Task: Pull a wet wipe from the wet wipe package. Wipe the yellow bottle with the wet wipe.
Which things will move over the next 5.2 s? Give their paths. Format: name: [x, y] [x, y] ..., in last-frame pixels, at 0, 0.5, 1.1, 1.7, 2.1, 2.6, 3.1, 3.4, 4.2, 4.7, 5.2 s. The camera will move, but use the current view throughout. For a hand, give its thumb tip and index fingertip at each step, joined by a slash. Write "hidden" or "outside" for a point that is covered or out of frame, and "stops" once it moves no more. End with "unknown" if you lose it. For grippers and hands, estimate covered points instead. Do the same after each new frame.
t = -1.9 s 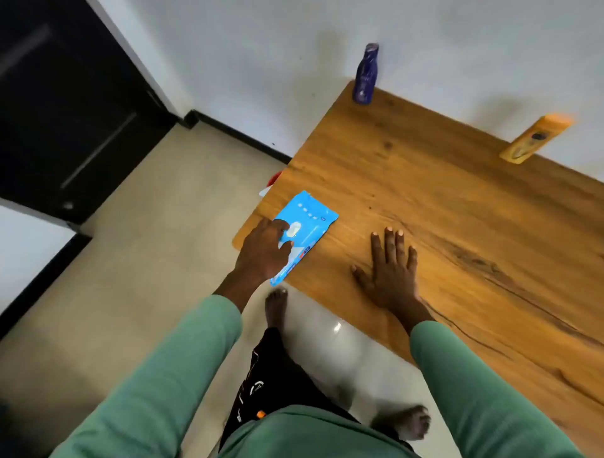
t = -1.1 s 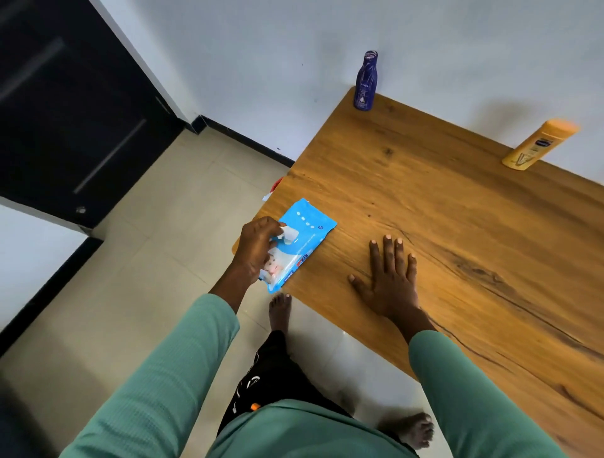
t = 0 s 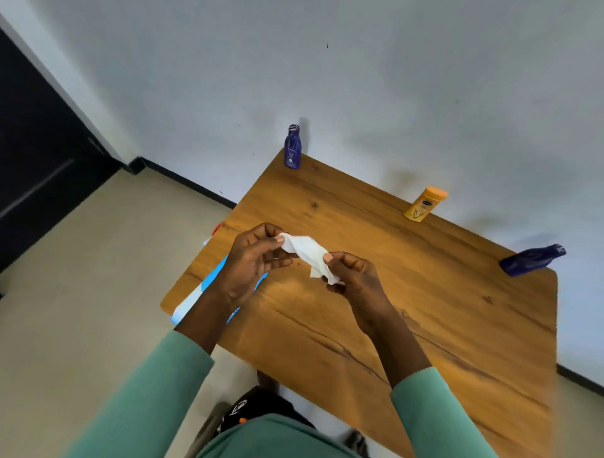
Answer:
white wet wipe: [310, 253] [318, 253] [325, 254] [339, 260] [362, 257] [369, 245] [371, 248] [380, 269] [361, 263] [351, 273] [354, 271]
yellow lotion bottle: [426, 204] [426, 204] [426, 204] [426, 204] [426, 204] [424, 203] [410, 240] [389, 272] [371, 261] [366, 264] [371, 261]
left hand: [280, 238]/[287, 238] [309, 234]/[313, 234] [322, 247]/[318, 240] [332, 258]/[339, 241] [343, 242]/[354, 244] [368, 219]/[366, 226] [367, 231]/[368, 228] [383, 260]/[385, 248] [356, 258]/[365, 246] [353, 268]/[357, 255] [355, 263]/[358, 255]
right hand: [327, 256]/[318, 260] [321, 248]/[324, 238] [334, 247]/[338, 242] [355, 251]/[346, 251] [391, 255]/[384, 251] [431, 209]/[442, 190] [418, 239]/[425, 227] [389, 278]/[393, 259] [368, 266]/[374, 253] [356, 271]/[364, 256] [364, 268]/[376, 257]

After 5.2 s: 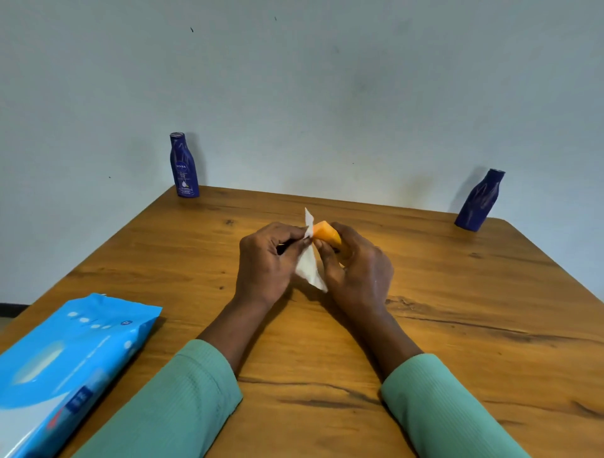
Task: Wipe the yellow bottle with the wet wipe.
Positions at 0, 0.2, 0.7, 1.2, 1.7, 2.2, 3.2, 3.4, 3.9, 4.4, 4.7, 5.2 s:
white wet wipe: [309, 255] [312, 254] [313, 255] [314, 258] [312, 255] [314, 252] [309, 248] [310, 256] [310, 253] [312, 233] [296, 229] [300, 227]
yellow lotion bottle: [327, 236] [333, 232] [328, 241] [324, 249] [323, 245] [321, 247] [318, 250] [324, 250] [324, 249] [338, 255] [330, 257] [329, 267]
left hand: [305, 239]/[305, 226] [311, 238]/[310, 220] [316, 227]/[313, 221] [316, 236]/[317, 230] [315, 234]/[314, 229] [314, 235]/[316, 230] [308, 229]/[309, 221] [313, 242]/[320, 226] [314, 238]/[318, 227] [319, 234]/[319, 222] [303, 225]/[305, 219] [307, 226]/[310, 219]
right hand: [321, 241]/[330, 220] [325, 236]/[335, 217] [324, 238]/[315, 231] [329, 235]/[328, 212] [321, 238]/[323, 208] [326, 238]/[325, 215] [325, 234]/[328, 205] [333, 234]/[338, 205] [328, 234]/[336, 212] [330, 226]/[331, 231] [318, 243]/[311, 240] [328, 239]/[302, 250]

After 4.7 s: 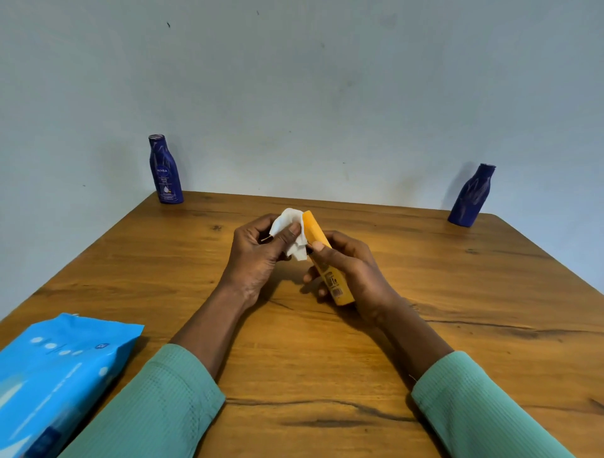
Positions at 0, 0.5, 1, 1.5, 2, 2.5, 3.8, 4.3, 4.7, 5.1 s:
white wet wipe: [290, 231] [294, 230] [283, 231] [268, 232] [295, 240] [304, 240] [309, 246] [298, 233] [300, 228] [319, 233]
yellow lotion bottle: [327, 260] [328, 270] [327, 267] [313, 265] [316, 262] [319, 269] [323, 270] [316, 272] [321, 269] [331, 263]
left hand: [297, 227]/[298, 221] [301, 228]/[304, 220] [297, 224]/[297, 223] [274, 210]/[278, 221] [303, 227]/[290, 223] [316, 237]/[306, 219] [333, 263]/[315, 223] [319, 234]/[310, 223] [313, 236]/[317, 227] [327, 248]/[324, 238]
right hand: [314, 245]/[306, 243] [324, 241]/[297, 254] [325, 243]/[296, 253] [317, 239]/[295, 252] [322, 237]/[305, 230] [338, 227]/[301, 234] [355, 221]/[298, 239] [338, 224]/[294, 245] [332, 231]/[315, 233] [349, 229]/[329, 226]

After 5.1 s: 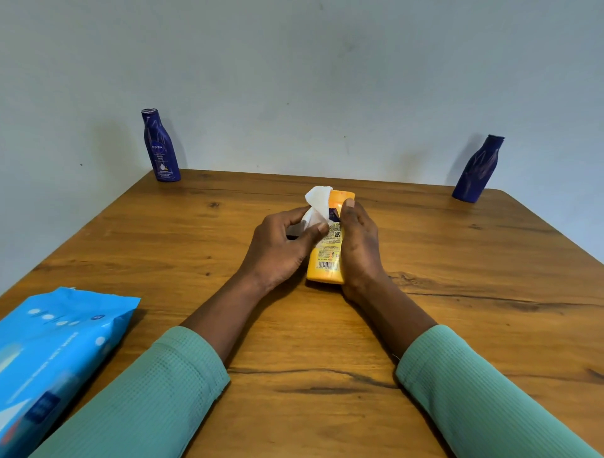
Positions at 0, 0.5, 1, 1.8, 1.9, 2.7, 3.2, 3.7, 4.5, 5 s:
white wet wipe: [316, 207] [324, 214] [350, 227] [326, 232] [339, 235] [348, 243] [350, 243] [342, 239] [343, 242] [335, 248]
yellow lotion bottle: [329, 238] [338, 234] [352, 234] [345, 232] [353, 229] [365, 224] [375, 226] [370, 232] stops
left hand: [324, 222]/[322, 212] [331, 228]/[322, 209] [346, 241]/[348, 225] [333, 239]/[332, 220] [333, 248]/[342, 239] [344, 251]/[345, 242] [347, 255]/[351, 236] [338, 252]/[346, 238] [342, 254]/[344, 242] [340, 250]/[338, 237]
right hand: [347, 203]/[327, 201] [358, 200]/[344, 198] [376, 200]/[334, 213] [366, 199]/[328, 214] [370, 196]/[335, 212] [385, 200]/[348, 216] [396, 203]/[354, 214] [391, 209]/[356, 213] [393, 211]/[357, 217] [391, 210]/[362, 214]

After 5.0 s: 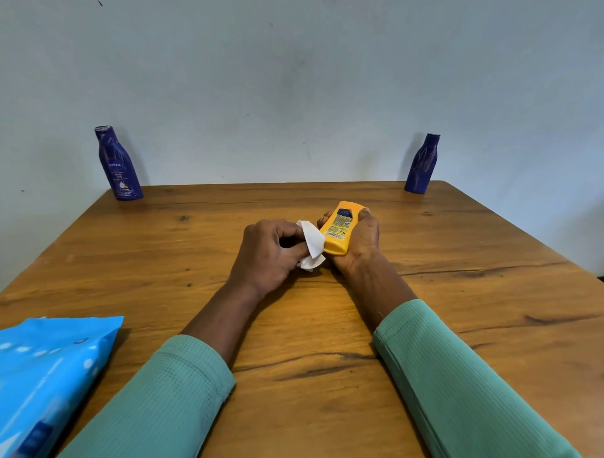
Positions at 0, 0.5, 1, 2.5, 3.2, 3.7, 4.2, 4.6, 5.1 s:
white wet wipe: [311, 245] [319, 238] [320, 236] [300, 208] [276, 201] [289, 208] [264, 209] [254, 217] [289, 239]
yellow lotion bottle: [341, 228] [338, 227] [332, 215] [308, 231] [295, 244] [300, 245] [285, 242] [283, 243] [301, 227]
left hand: [315, 246]/[312, 234] [330, 241]/[316, 230] [322, 219]/[318, 235] [302, 219]/[303, 210] [284, 211]/[280, 192] [299, 219]/[293, 200] [260, 201]/[266, 197] [252, 200]/[260, 209] [290, 223]/[295, 233]
right hand: [356, 205]/[330, 212] [344, 217]/[328, 218] [342, 208]/[331, 203] [303, 200]/[274, 214] [301, 196]/[266, 212] [314, 184]/[262, 215] [280, 205]/[265, 214] [280, 211]/[268, 220] [308, 200]/[291, 216]

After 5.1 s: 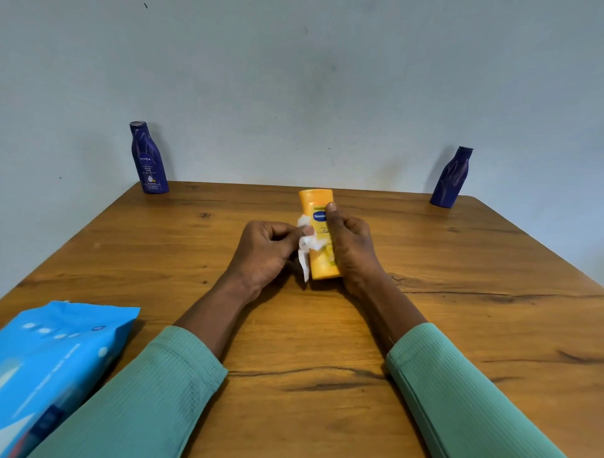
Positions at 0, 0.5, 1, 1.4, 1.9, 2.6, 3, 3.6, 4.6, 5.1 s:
white wet wipe: [308, 245] [321, 248] [307, 238] [345, 241] [349, 248] [334, 247] [323, 249] [285, 214] [282, 210] [290, 194]
yellow lotion bottle: [321, 233] [337, 227] [322, 231] [345, 212] [358, 220] [353, 218] [337, 227] [302, 252] [294, 254] [296, 250]
left hand: [310, 228]/[314, 239] [324, 237]/[324, 248] [310, 224]/[311, 231] [347, 240]/[337, 224] [356, 242]/[347, 242] [333, 239]/[336, 244] [325, 229]/[325, 251] [287, 203]/[289, 206] [290, 199]/[287, 211] [295, 185]/[289, 203]
right hand: [330, 207]/[311, 222] [352, 207]/[332, 216] [333, 210]/[314, 221] [350, 211]/[330, 231] [354, 200]/[347, 230] [358, 204]/[333, 200] [345, 198]/[323, 215] [303, 216]/[292, 233] [286, 226]/[291, 233] [292, 217]/[300, 221]

